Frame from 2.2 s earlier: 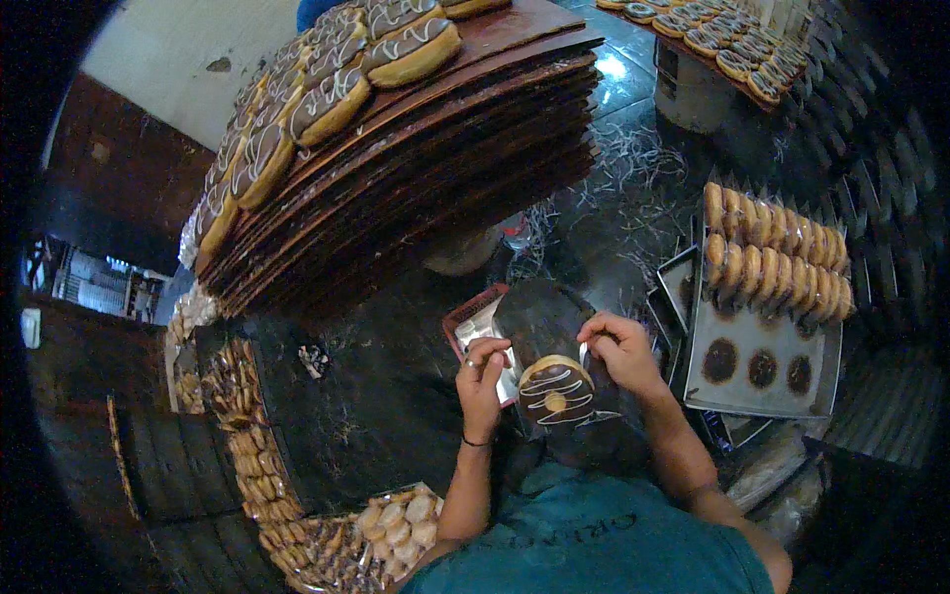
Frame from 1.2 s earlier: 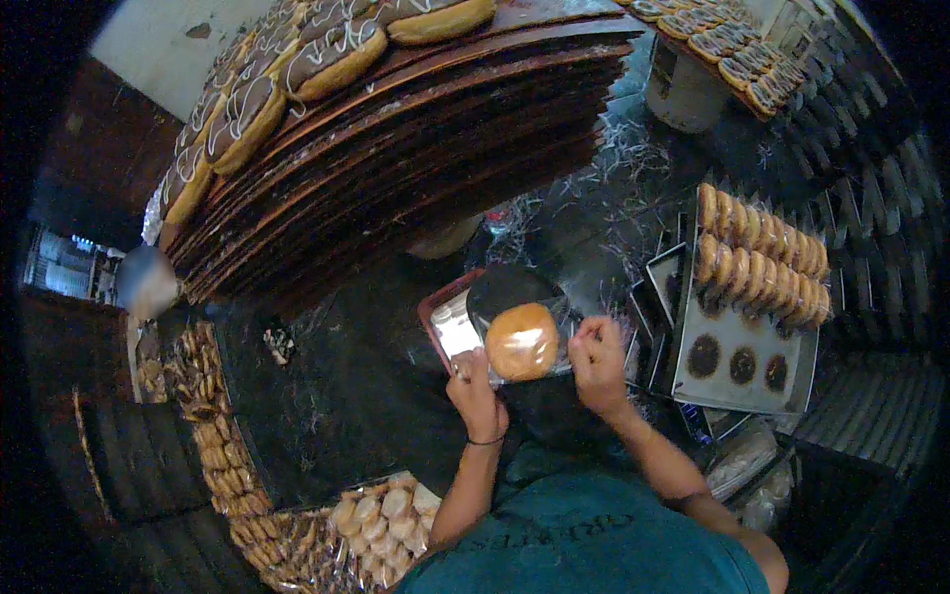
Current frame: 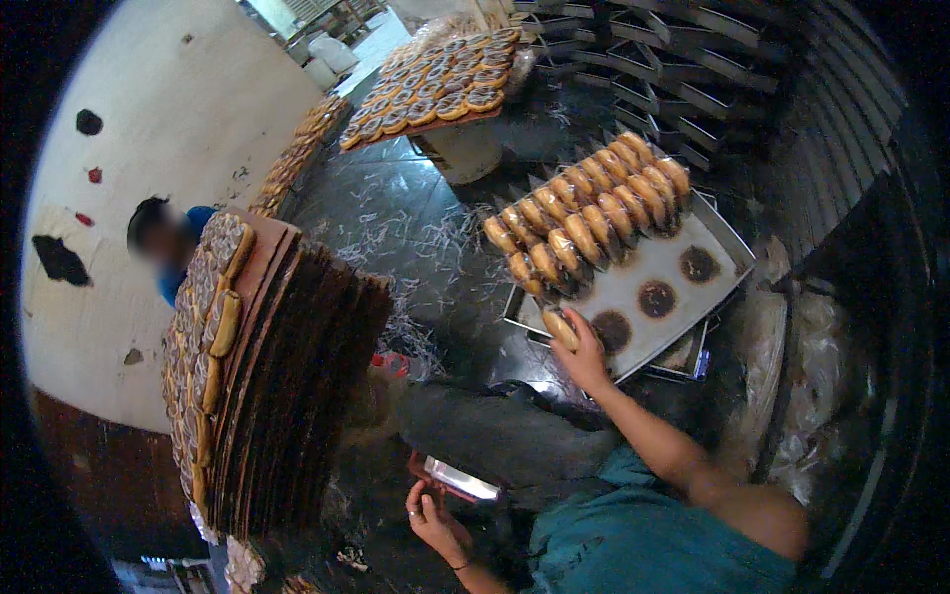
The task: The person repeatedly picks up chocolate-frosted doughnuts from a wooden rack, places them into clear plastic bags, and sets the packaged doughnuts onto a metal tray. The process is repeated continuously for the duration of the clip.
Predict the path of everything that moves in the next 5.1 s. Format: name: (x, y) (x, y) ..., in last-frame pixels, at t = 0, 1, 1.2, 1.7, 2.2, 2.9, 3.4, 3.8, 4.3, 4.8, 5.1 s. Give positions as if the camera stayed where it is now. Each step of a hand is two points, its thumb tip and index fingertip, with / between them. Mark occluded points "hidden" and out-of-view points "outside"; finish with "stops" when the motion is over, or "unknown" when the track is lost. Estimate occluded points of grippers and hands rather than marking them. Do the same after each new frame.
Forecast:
chocolate-frosted doughnut: (233, 249) (233, 249) (233, 249) (233, 249) (233, 249) (233, 249) (233, 249) (249, 294) (252, 307) (354, 487) (357, 489)
clear plastic bag: hidden hidden hidden hidden (443, 453) (392, 507) (378, 531) (393, 521) (372, 500) (360, 497) (368, 489)
left hand: (423, 494)/(420, 483) (474, 490)/(467, 480) (490, 481)/(478, 471) (491, 482)/(479, 472) (473, 479)/(474, 464) (368, 554)/(340, 488) (363, 557)/(352, 544) (378, 545)/(372, 521) (358, 530)/(356, 501) (349, 530)/(337, 496) (359, 549)/(340, 510)
right hand: (552, 345)/(569, 310) (432, 463)/(426, 452) (469, 457)/(460, 446) (481, 460)/(468, 453) (449, 458)/(444, 463) (439, 527)/(395, 520) (329, 426)/(311, 414) (251, 325)/(217, 263) (264, 345)/(218, 275) (362, 503)/(313, 430) (382, 507)/(322, 451)

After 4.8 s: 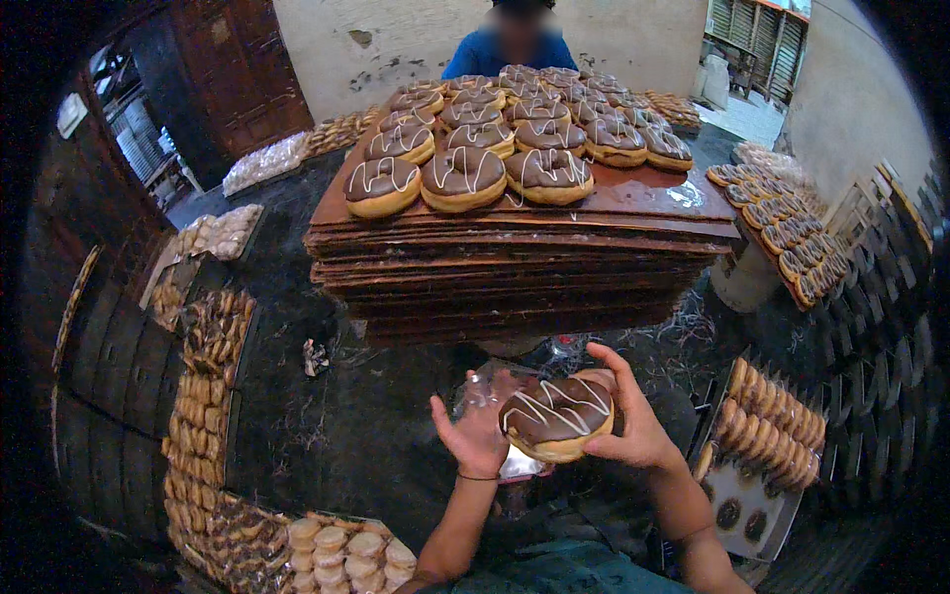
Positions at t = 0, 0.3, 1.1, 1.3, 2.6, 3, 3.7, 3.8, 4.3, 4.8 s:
chocolate-frosted doughnut: (557, 417) (520, 406) (434, 410) (425, 401) (382, 433) (499, 437) (575, 473) (576, 472) (572, 430) (572, 454)
clear plastic bag: (487, 398) (500, 400) (430, 415) (419, 410) (385, 442) (481, 433) (577, 465) (578, 465) (573, 427) (574, 449)
left hand: (430, 400)/(470, 373) (411, 419)/(444, 377) (399, 421)/(434, 396) (393, 418)/(421, 387) (340, 445)/(381, 411) (437, 434)/(456, 410) (553, 435)/(547, 425) (556, 434)/(549, 422) (539, 456)/(538, 459) (534, 454)/(541, 455)
right hand: (581, 453)/(592, 345) (527, 443)/(556, 356) (439, 460)/(432, 450) (460, 480)/(452, 467) (455, 408)/(447, 380) (519, 427)/(517, 418) (611, 435)/(611, 423) (611, 429)/(609, 421) (603, 459)/(603, 457) (604, 462)/(601, 448)

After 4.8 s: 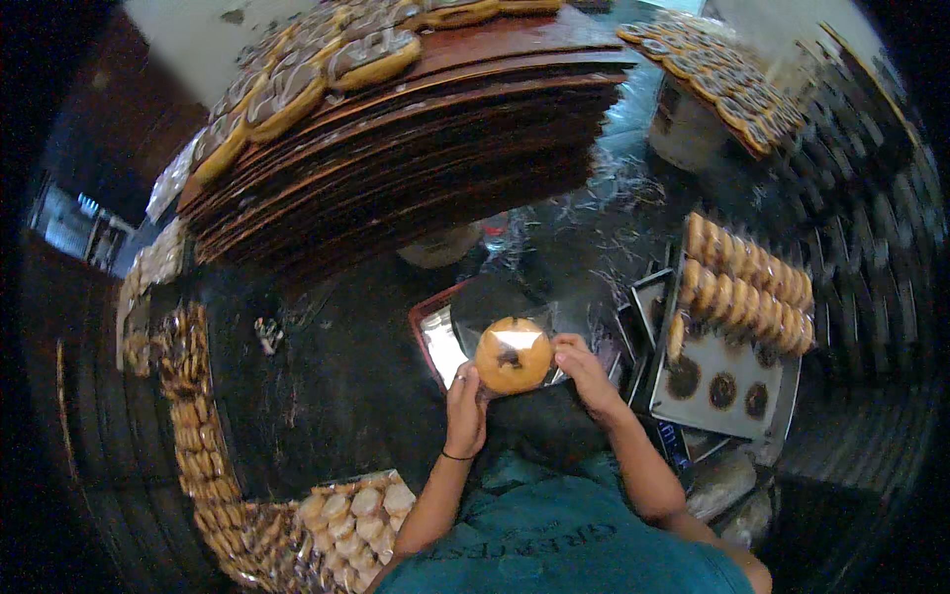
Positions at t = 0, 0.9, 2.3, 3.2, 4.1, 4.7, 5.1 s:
chocolate-frosted doughnut: (512, 356) (693, 343) stops
clear plastic bag: (512, 350) (693, 343) stops
clear plastic bag: hidden hidden hidden hidden (410, 373) (314, 397) (346, 378)
left hand: (471, 367)/(480, 365) (492, 388)/(497, 376) (338, 376)/(335, 349) (355, 359)/(353, 338) (369, 433)/(359, 318) (289, 425)/(271, 381) (309, 395)/(308, 355)
right hand: (551, 358)/(547, 342) (680, 346)/(705, 339) (570, 344)/(576, 307) (463, 344)/(456, 342) (427, 434)/(400, 367) (416, 148)/(409, 80) (391, 94)/(399, 8)

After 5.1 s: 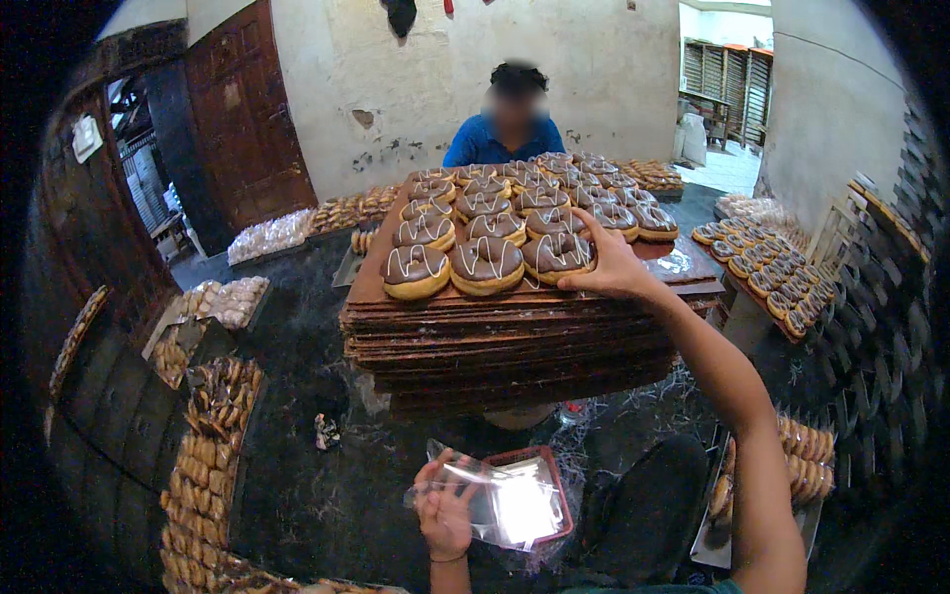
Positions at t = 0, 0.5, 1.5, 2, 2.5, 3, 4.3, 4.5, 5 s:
chocolate-frosted doughnut: (560, 257) (593, 420) (511, 446) (507, 433) (525, 446) (561, 461) (577, 485) (571, 503) (660, 494)
clear plastic bag: (468, 490) (511, 453) (508, 453) (508, 444) (527, 458) (548, 458) (575, 484) (570, 501) (652, 493)
left hand: (429, 494)/(432, 462) (462, 453)/(483, 427) (444, 465)/(480, 448) (467, 449)/(496, 419) (486, 446)/(525, 427) (507, 460)/(514, 445) (539, 486)/(538, 493) (536, 504)/(536, 509) (607, 511)/(610, 497)
right hand: (565, 283)/(580, 210) (639, 444)/(612, 356) (525, 434)/(520, 424) (530, 514)/(523, 499) (593, 462)/(591, 453) (587, 444)/(584, 441) (615, 481)/(619, 489) (611, 505)/(608, 507) (681, 503)/(676, 481)

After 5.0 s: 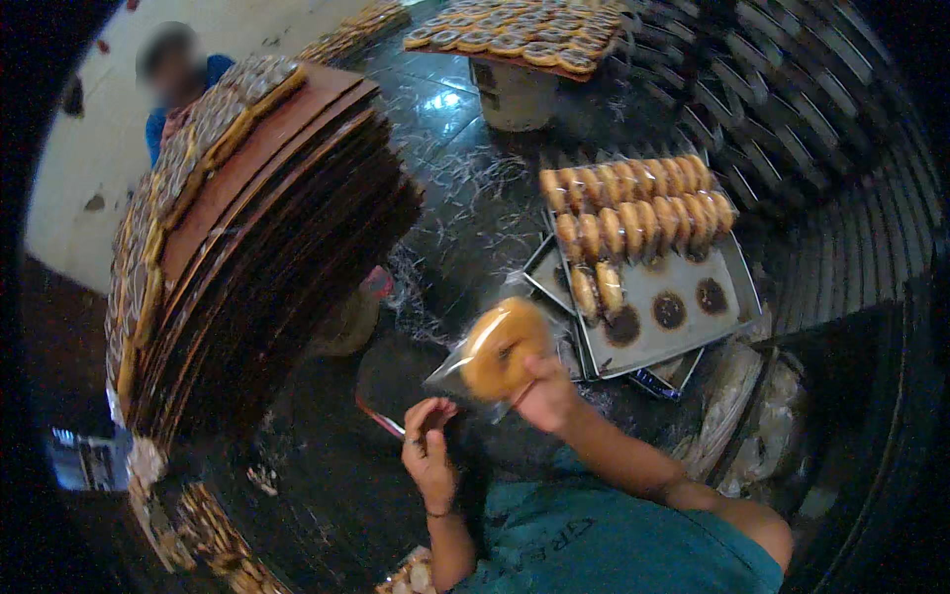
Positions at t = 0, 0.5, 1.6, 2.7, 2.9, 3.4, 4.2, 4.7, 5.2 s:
chocolate-frosted doughnut: (505, 349) (628, 289) stops
chocolate-frosted doughnut: (140, 305) (140, 305) (140, 305) (140, 305) (140, 305) (140, 305) (149, 289) (132, 360) (297, 442)
clear plastic bag: (497, 352) (628, 289) stops
clear plastic bag: hidden hidden hidden (360, 436) (361, 457) (336, 470) (335, 481) (317, 443) (296, 452)
left hand: (434, 429)/(435, 403) (394, 446)/(388, 432) (346, 468)/(339, 456) (337, 458)/(347, 434) (282, 464)/(293, 418) (349, 544)/(295, 463) (307, 518)/(305, 496) (309, 482)/(311, 452) (286, 511)/(268, 470)
right hand: (527, 356)/(510, 326) (623, 302)/(640, 284) (424, 409)/(409, 389) (372, 432)/(359, 432) (424, 458)/(384, 470) (376, 497)/(319, 466) (169, 303)/(141, 214) (184, 363)/(109, 271) (332, 465)/(269, 372)

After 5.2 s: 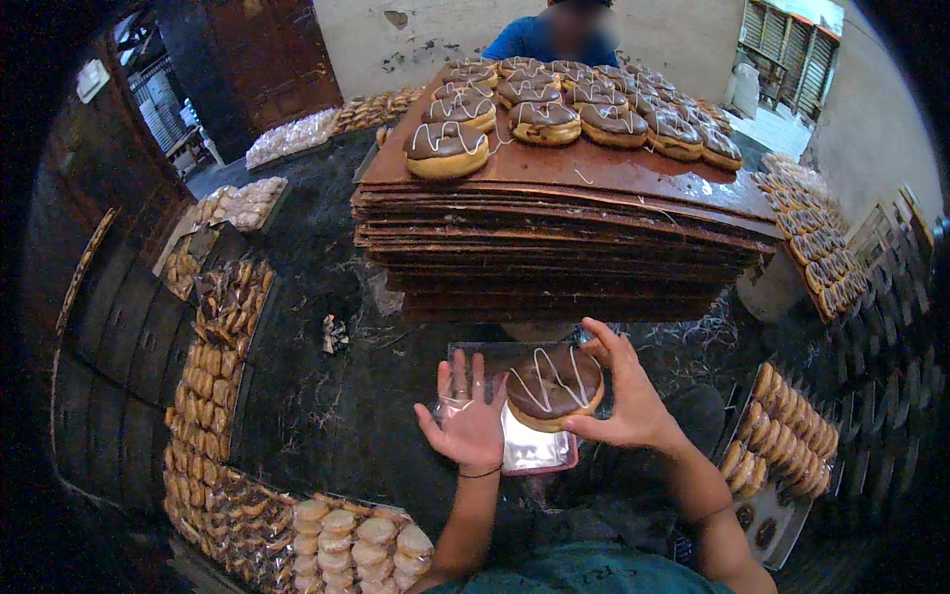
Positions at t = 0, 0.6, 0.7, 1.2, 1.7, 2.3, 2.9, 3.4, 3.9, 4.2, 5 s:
chocolate-frosted doughnut: (555, 386) (509, 386) (505, 379) (496, 369) (542, 404) (600, 447) (607, 458) (590, 417) (592, 442) (683, 450) (758, 483)
clear plastic bag: (490, 379) (502, 390) (497, 384) (497, 380) (541, 407) (596, 438) (610, 446) (593, 414) (597, 438) (684, 447) (757, 483)
left hand: (414, 404)/(443, 363) (440, 396)/(483, 377) (454, 397)/(497, 378) (467, 387)/(493, 354) unknown
right hand: (565, 427)/(591, 321) (531, 369)/(524, 359) (511, 397)/(508, 384) (518, 461)/(516, 448) (615, 404)/(614, 400) (638, 403)/(629, 409) (642, 423)/(639, 415) (625, 446)/(629, 447) (638, 457)/(627, 436) (711, 470)/(689, 438) (759, 480)/(769, 476)

